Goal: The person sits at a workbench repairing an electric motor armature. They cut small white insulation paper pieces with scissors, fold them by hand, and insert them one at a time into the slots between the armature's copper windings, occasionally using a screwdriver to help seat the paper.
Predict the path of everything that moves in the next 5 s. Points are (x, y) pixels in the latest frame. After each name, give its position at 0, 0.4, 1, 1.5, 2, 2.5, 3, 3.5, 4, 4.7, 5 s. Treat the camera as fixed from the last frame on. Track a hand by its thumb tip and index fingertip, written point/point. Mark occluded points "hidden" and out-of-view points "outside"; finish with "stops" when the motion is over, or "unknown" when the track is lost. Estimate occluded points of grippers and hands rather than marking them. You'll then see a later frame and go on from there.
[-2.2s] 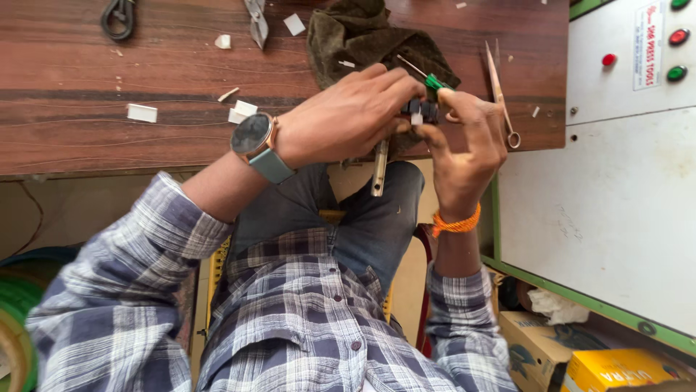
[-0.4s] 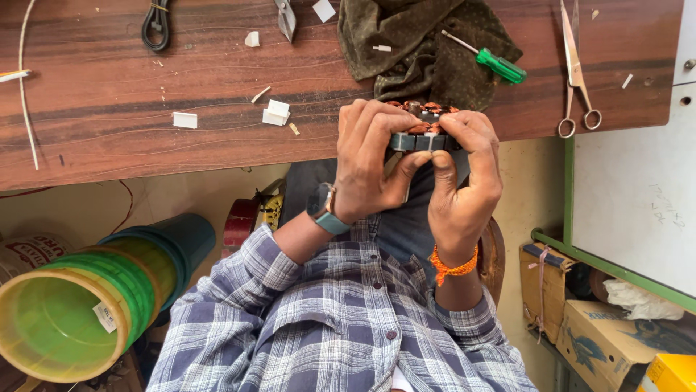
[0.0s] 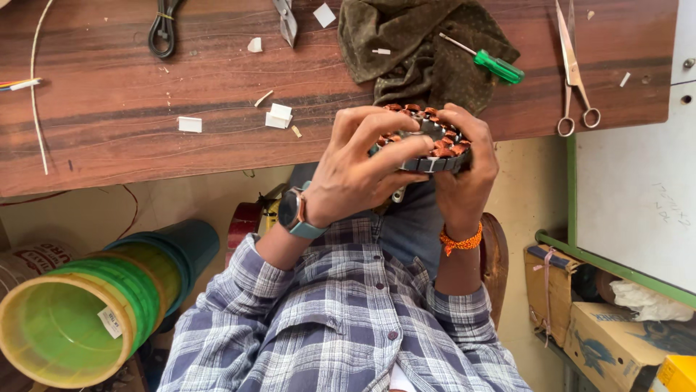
motor armature with copper windings: (422, 139) (427, 135) (420, 139) (424, 85) (426, 81) (425, 74) (421, 77) (410, 69) (417, 68) (421, 76) (409, 66)
green-handled screwdriver: (484, 59) (484, 59) (484, 59) (484, 59) (585, 55) (470, 117) (481, 92) (466, 69) (472, 86) (477, 81) (466, 76)
dark olive cloth: (422, 52) (422, 52) (422, 52) (422, 52) (461, 56) (445, 41) stops
left hand: (415, 173)/(426, 143) (418, 159)/(444, 130) (397, 160)/(424, 130) (409, 98)/(442, 74) (415, 103)/(438, 68) (416, 103)/(437, 73) (415, 109)/(440, 76) (401, 104)/(425, 63) (407, 99)/(432, 59) (412, 106)/(438, 71) (404, 98)/(427, 56)
right hand: (423, 138)/(449, 108) (429, 134)/(446, 111) (417, 137)/(441, 119) (469, 98)/(485, 60) (579, 50)/(576, 41) (460, 118)/(463, 96) (476, 105)/(468, 80) (471, 76)/(449, 60) (454, 96)/(447, 67) (482, 83)/(456, 68) (463, 78)/(441, 61)

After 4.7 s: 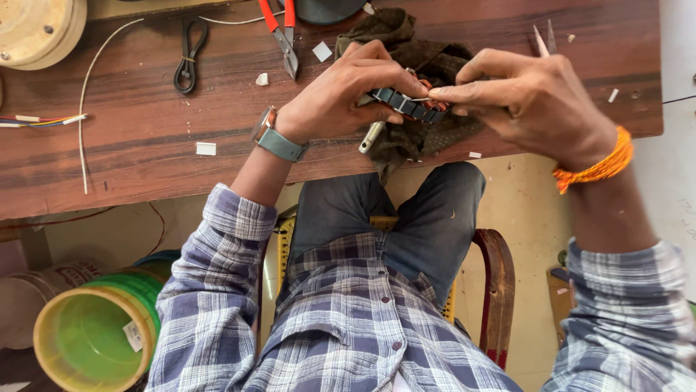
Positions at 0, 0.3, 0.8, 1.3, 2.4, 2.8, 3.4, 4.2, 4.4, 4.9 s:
motor armature with copper windings: (407, 100) (396, 92) (401, 95) (399, 86) (441, 117) (437, 123) (438, 134) (436, 129) (437, 114) (434, 112)
green-handled screwdriver: (457, 102) (445, 98) (455, 111) (451, 103) (503, 162) (489, 149) (490, 157) (481, 162) (478, 147) (481, 147)
left hand: (401, 127)/(421, 95) (393, 120)/(410, 82) (400, 123)/(417, 89) (384, 107)/(353, 44) (437, 133)/(448, 69) (434, 142)/(448, 86) (443, 155)/(459, 114) (443, 146)/(455, 108) (443, 134)/(454, 94) (439, 130)/(445, 91)
right hand: (463, 104)/(436, 92) (445, 100)/(421, 86) (442, 121)/(435, 97) (468, 97)/(450, 81) (492, 160)/(503, 140) (476, 151)/(484, 133) (479, 164)/(483, 146) (467, 170)/(468, 147) (472, 160)/(472, 138) (471, 149)/(465, 126)

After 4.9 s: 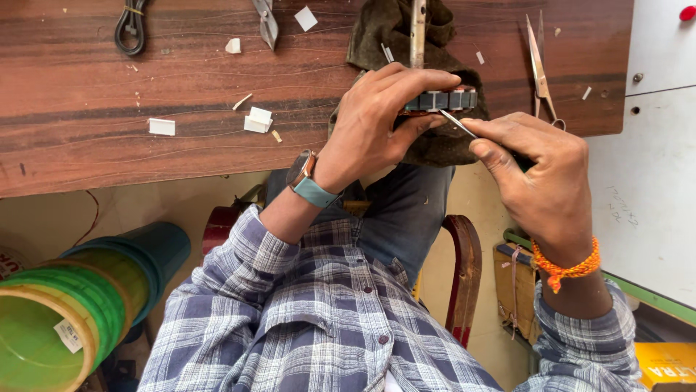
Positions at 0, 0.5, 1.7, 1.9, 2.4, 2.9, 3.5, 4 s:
motor armature with copper windings: (435, 100) (432, 105) (400, 79) (409, 83) (440, 44) (450, 44) (456, 45) (444, 64)
green-handled screwdriver: (484, 142) (506, 125) (498, 26) (494, 28) (510, 30) (464, 41) stops
small white insulation paper piece: (260, 114) (260, 114) (260, 114) (260, 114) (260, 114) (260, 114) (257, 120) (336, 160)
left hand: (438, 120)/(452, 79) (438, 128)/(456, 89) (344, 108)/(406, 72) (389, 114)/(407, 39) (445, 68)/(434, 24) (374, 110)/(355, 64) (266, 119)/(257, 108) (319, 158)/(325, 158)
right hand: (473, 143)/(469, 118) (485, 129)/(477, 110) (490, 38)/outside (489, 36)/(495, 3) (501, 41)/(516, 5) (503, 25)/(513, 9) (513, 44)/(502, 37) (352, 164)/(340, 147)

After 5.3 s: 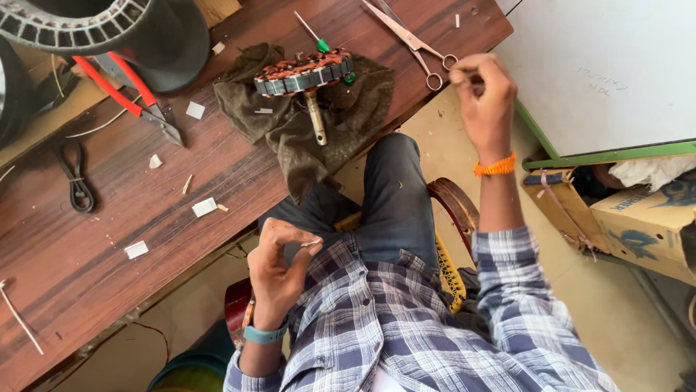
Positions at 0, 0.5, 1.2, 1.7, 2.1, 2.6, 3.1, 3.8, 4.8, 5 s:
steel scissors: (413, 42) (431, 72) (352, 228) (348, 216) (347, 211) (405, 164) (374, 181) (334, 248) (351, 231) (350, 223)
small white insulation paper piece: (313, 243) (320, 226) (325, 195) (323, 194) (320, 190) (319, 204) (318, 217) (306, 221) (322, 219) (321, 216)
left hand: (316, 242)/(309, 235) (324, 227)/(321, 219) (320, 186)/(322, 182) (318, 182)/(319, 182) (316, 178)/(318, 178) (312, 186)/(314, 167) (320, 219)/(323, 209) (300, 218)/(302, 210) (315, 215)/(318, 211) (313, 214)/(317, 211)
right hand: (448, 68)/(456, 65) (435, 117)/(445, 79) (372, 289)/(340, 246) (370, 276)/(345, 240) (367, 267)/(349, 238) (388, 222)/(370, 187) (354, 230)/(350, 206) (361, 309)/(332, 273) (393, 285)/(363, 250) (391, 279)/(370, 251)

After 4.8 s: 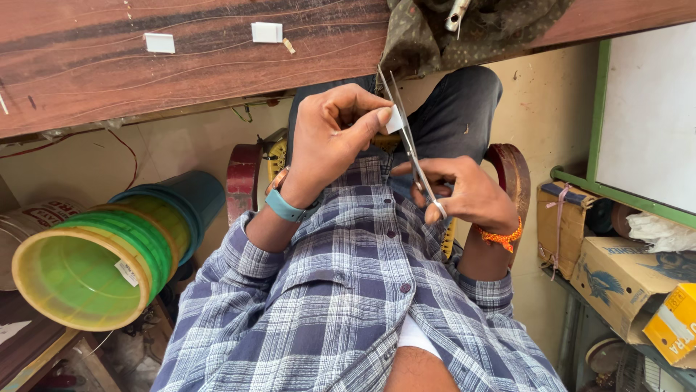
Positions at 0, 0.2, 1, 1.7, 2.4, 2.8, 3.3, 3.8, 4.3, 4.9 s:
steel scissors: (411, 150) (410, 141) (487, 99) (396, 150) (479, 120) outside outside stops
small white insulation paper piece: (394, 120) (392, 116) (387, 87) (383, 102) (390, 98) (391, 127) (406, 145) (413, 135) (413, 112) (401, 95)
left hand: (386, 111)/(390, 108) (383, 108)/(387, 108) (372, 93)/(371, 90) (372, 100)/(377, 91) (380, 100)/(390, 85) (379, 124)/(386, 121) (398, 141)/(400, 142) (407, 135)/(406, 135) (407, 106)/(407, 108) (401, 96)/(396, 96)
right hand: (423, 226)/(399, 174) (418, 218)/(404, 179) (443, 179)/(435, 145) (390, 213)/(383, 180) (438, 175)/(436, 158) (639, 46)/(688, 12) (564, 59)/(557, 28) (420, 140)/(424, 125) (421, 119)/(432, 108) (411, 97)/(404, 90)

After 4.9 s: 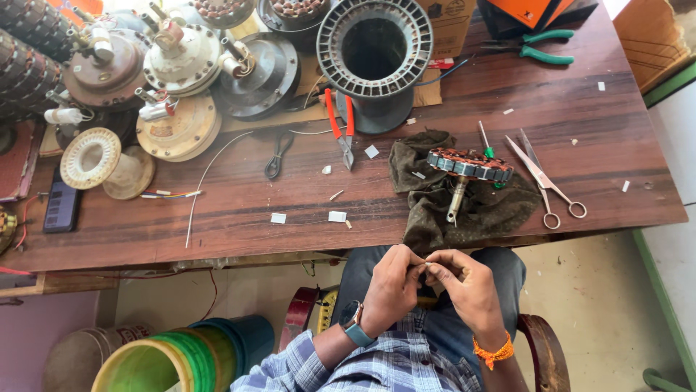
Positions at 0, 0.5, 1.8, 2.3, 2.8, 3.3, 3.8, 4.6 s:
motor armature with copper windings: (470, 167) (470, 167) (470, 167) (470, 167) (470, 167) (470, 167) (470, 167) (472, 150)
small white insulation paper piece: (424, 265) (448, 265) (428, 259) (426, 270) (425, 265) (431, 297) (416, 308) (513, 308)
left hand: (421, 264)/(418, 264) (442, 271)/(437, 260) (424, 261)/(424, 260) (420, 269)/(415, 269) (418, 270)/(419, 269) (422, 313)/(430, 291) (414, 310)/(415, 307) (464, 168)/(483, 111)
right hand: (433, 267)/(429, 262) (449, 266)/(451, 257) (431, 265)/(437, 255) (430, 270)/(431, 259) (430, 267)/(428, 259) (438, 292)/(438, 288) (425, 305)/(419, 307) (516, 306)/(517, 302)

